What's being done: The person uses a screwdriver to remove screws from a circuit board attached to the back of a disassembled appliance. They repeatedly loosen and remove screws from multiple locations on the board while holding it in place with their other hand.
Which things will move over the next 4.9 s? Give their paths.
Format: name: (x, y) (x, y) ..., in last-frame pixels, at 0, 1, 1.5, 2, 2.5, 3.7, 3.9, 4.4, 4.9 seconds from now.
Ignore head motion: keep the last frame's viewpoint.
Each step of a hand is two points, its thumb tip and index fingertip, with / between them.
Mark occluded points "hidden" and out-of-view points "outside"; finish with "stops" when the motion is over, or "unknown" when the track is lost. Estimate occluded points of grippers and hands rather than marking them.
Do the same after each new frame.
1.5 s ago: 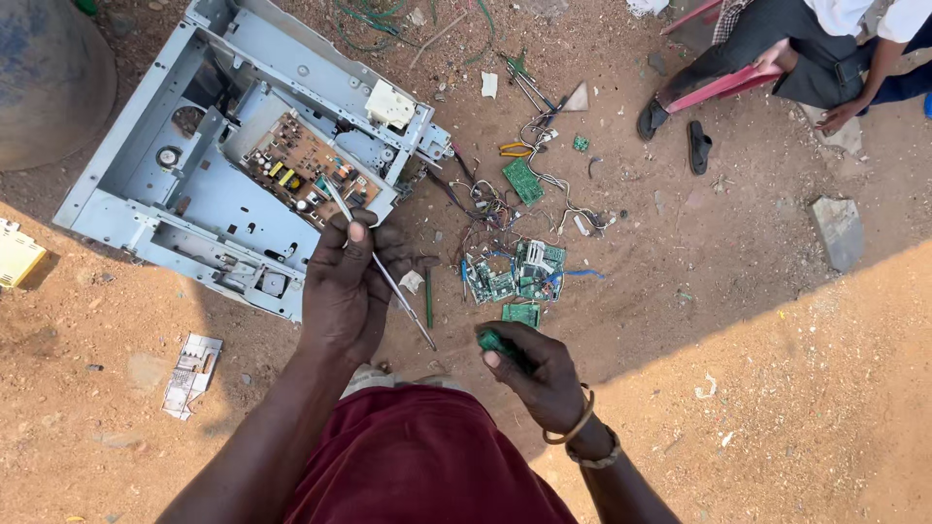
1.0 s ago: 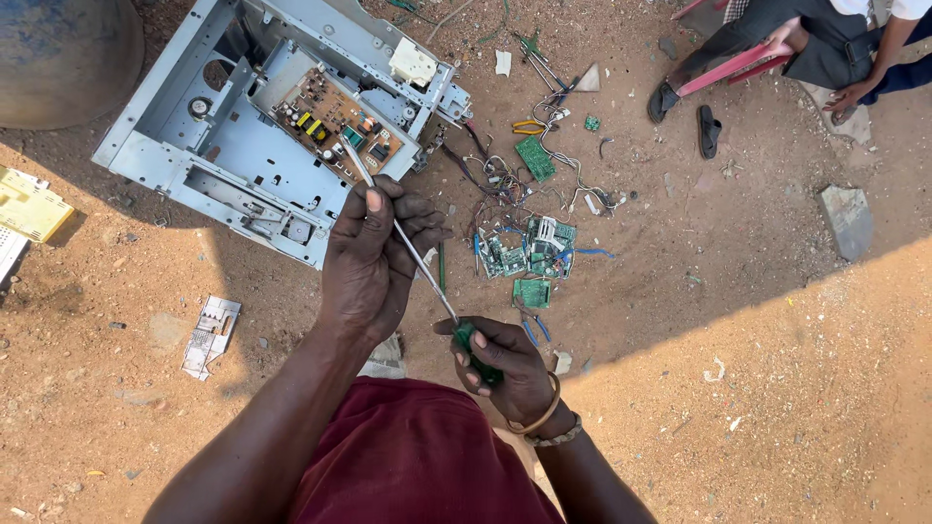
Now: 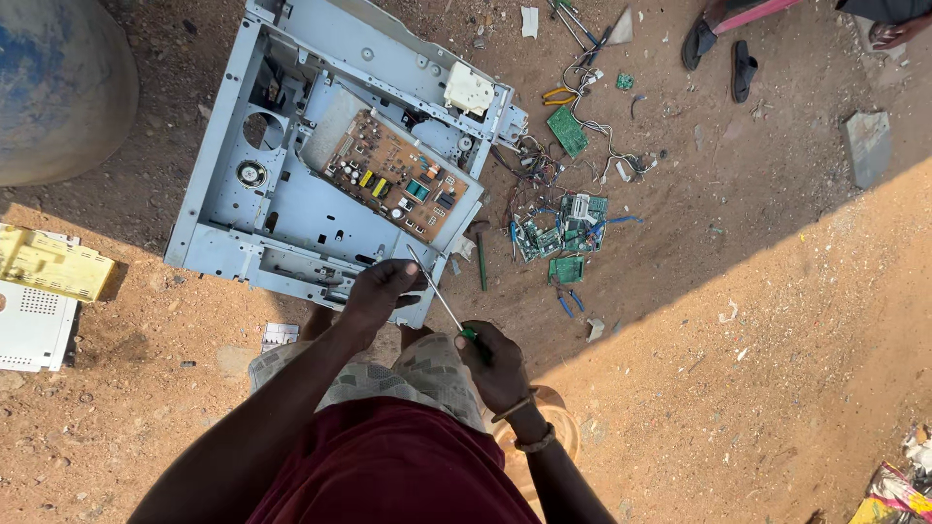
green-handled screwdriver: (454, 319) (546, 323) (486, 269) (501, 254) (503, 258) (490, 229) (491, 241) (498, 221) (495, 207)
brown circuit board in metal tray: (396, 176) (393, 220) (416, 238) (414, 242) (414, 242) (411, 229) (413, 237) (415, 227) (417, 227)
left hand: (407, 269)/(413, 277) (344, 256)/(342, 247) (380, 254)/(367, 236) (382, 263)/(364, 246) (379, 263)/(363, 249) (383, 279)/(363, 235) (381, 278)/(362, 234) (364, 282)/(359, 230) (365, 284)/(359, 233)
right hand: (460, 340)/(460, 339) (552, 341)/(554, 328) (487, 273)/(491, 266) (504, 258)/(508, 253) (505, 262)/(509, 258) (509, 252)/(507, 242) (502, 258)/(504, 251) (506, 232)/(513, 222) (494, 210)/(507, 197)

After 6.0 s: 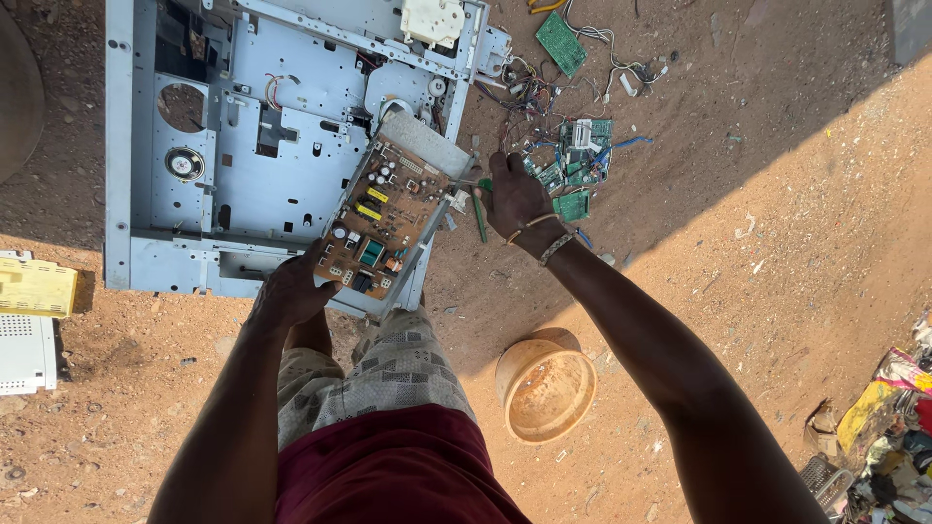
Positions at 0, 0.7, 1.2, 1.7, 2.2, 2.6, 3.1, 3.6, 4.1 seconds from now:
right hand: (479, 190)/(488, 171) (479, 192)/(486, 168) (480, 191)/(493, 175) (487, 196)/(491, 190) (493, 197)/(488, 190) (489, 187)/(488, 174) (479, 181)/(487, 160) (475, 180)/(487, 160) (483, 185)/(490, 167)

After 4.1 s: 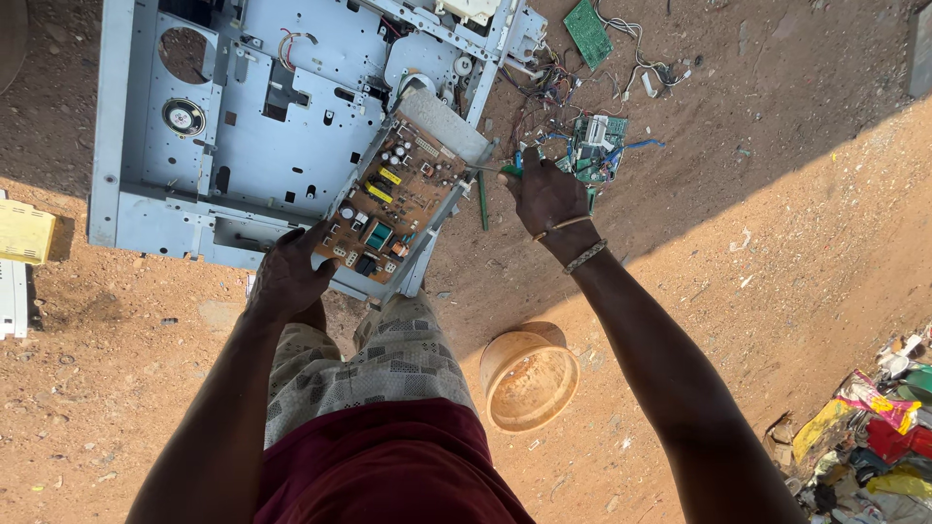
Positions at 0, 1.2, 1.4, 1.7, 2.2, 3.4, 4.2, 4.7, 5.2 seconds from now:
green-handled screwdriver: (502, 170) (574, 285) (558, 324) (557, 332) (542, 347) (527, 306) (466, 169) (454, 163) (465, 163)
brown circuit board in metal tray: (396, 199) (371, 198) (364, 205) (363, 215) (366, 208) (395, 211) (373, 193) (367, 196) (399, 197)
left hand: (336, 265)/(326, 217) (453, 180)/(452, 173) (449, 183)/(447, 172) (439, 190)/(435, 182) (440, 183)/(441, 172) (332, 182)/(321, 173) (432, 158)/(406, 92) (418, 150)/(388, 89) (352, 183)/(349, 157)
right hand: (507, 184)/(516, 167) (590, 307)/(594, 297) (576, 343)/(578, 333) (571, 350)/(572, 343) (554, 365)/(554, 358) (546, 320)/(540, 314) (477, 189)/(482, 177) (464, 169)/(481, 191) (474, 171)/(485, 178)

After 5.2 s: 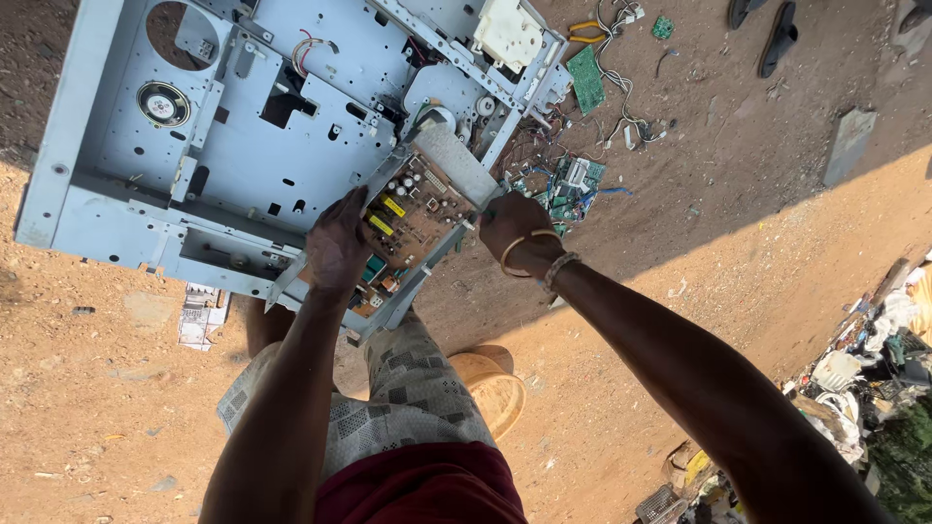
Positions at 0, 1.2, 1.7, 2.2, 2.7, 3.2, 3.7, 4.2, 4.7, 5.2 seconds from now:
green-handled screwdriver: (478, 213) (496, 192) (493, 191) (481, 162) (484, 171) (487, 164) (496, 173) (491, 185) (483, 162) (489, 199)
brown circuit board in metal tray: (403, 233) (408, 221) (397, 228) (394, 208) (397, 223) (399, 216) (398, 220) (400, 221) (397, 213) (396, 237)
left hand: (361, 214)/(362, 187) (312, 271)/(333, 221) (310, 271)/(330, 223) (303, 258)/(324, 216) (302, 267)/(322, 218) (297, 270)/(321, 218) (294, 274)/(320, 219) (297, 275)/(323, 222) (300, 270)/(324, 223) (296, 275)/(329, 232)
right hand: (486, 223)/(495, 232) (488, 203)/(495, 210) (513, 201)/(516, 196) (508, 184)/(518, 181) (505, 180)/(509, 167) (499, 178)/(493, 155) (500, 174)/(515, 154) (501, 187)/(508, 183) (503, 187)/(511, 182) (510, 210)/(503, 197)

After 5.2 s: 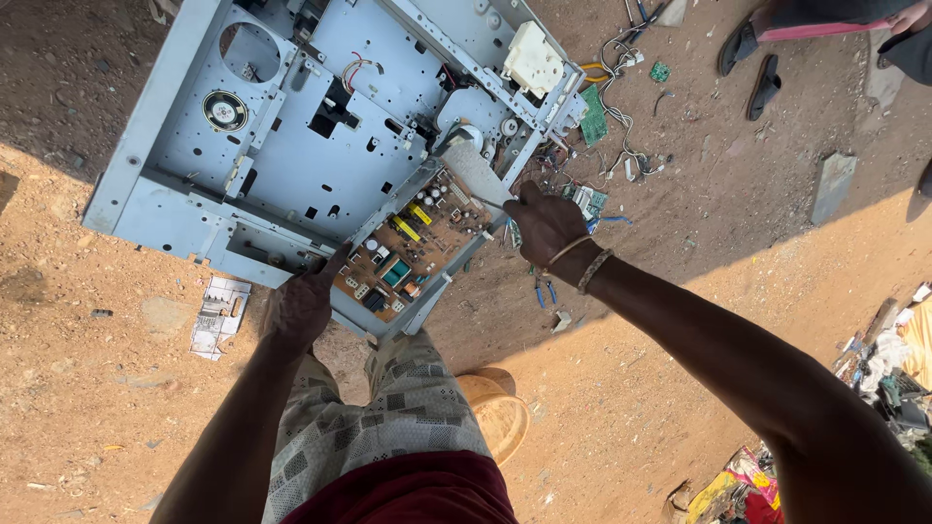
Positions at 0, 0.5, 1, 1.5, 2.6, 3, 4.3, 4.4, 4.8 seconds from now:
green-handled screwdriver: (502, 208) (488, 258) (496, 268) (473, 259) (468, 257) (466, 254) (479, 265) (481, 267) (473, 261)
brown circuit board in metal tray: (415, 240) (405, 270) (421, 279) stops
left hand: (312, 275)/(347, 234) (308, 261)/(346, 232) (170, 342)/(194, 276) (6, 383)/outside (12, 311)/outside (35, 294)/(26, 251) (58, 312)/(49, 273) (58, 312)/(50, 273) (71, 314)/(66, 275)
right hand: (522, 219)/(516, 207) (509, 283)/(495, 262) (503, 284)/(504, 266) (473, 274)/(480, 259) (465, 268)/(482, 252) (468, 267)/(478, 254) (480, 293)/(486, 266) (482, 284)/(492, 263) (472, 278)/(481, 262)

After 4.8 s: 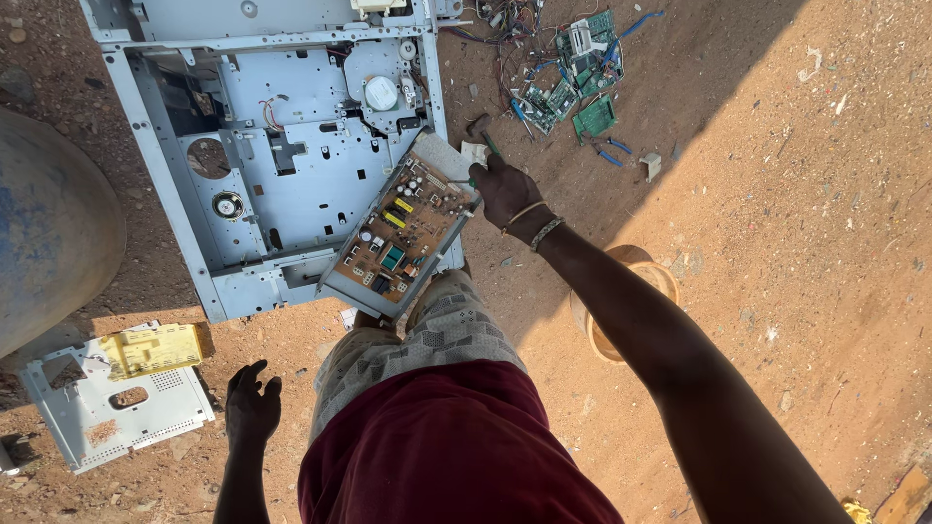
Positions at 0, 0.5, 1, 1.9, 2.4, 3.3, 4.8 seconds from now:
green-handled screwdriver: (469, 182) (473, 181) (545, 197) (623, 276) (596, 266) (521, 197) (492, 182)
brown circuit board in metal tray: (403, 231) (403, 231) (429, 211) (468, 219) (457, 218) (418, 215) (413, 235)
left hand: (277, 382)/(262, 364) (294, 379)/(280, 361) (407, 241)/(406, 233) (549, 174)/(542, 173) (457, 221)/(458, 210) (418, 178)/(408, 152) (466, 187)/(443, 179)
right hand: (479, 195)/(476, 178) (482, 194)/(482, 172) (560, 215)/(557, 198) (631, 292)/(630, 279) (603, 278)/(603, 266) (527, 207)/(536, 199) (496, 193)/(500, 188)

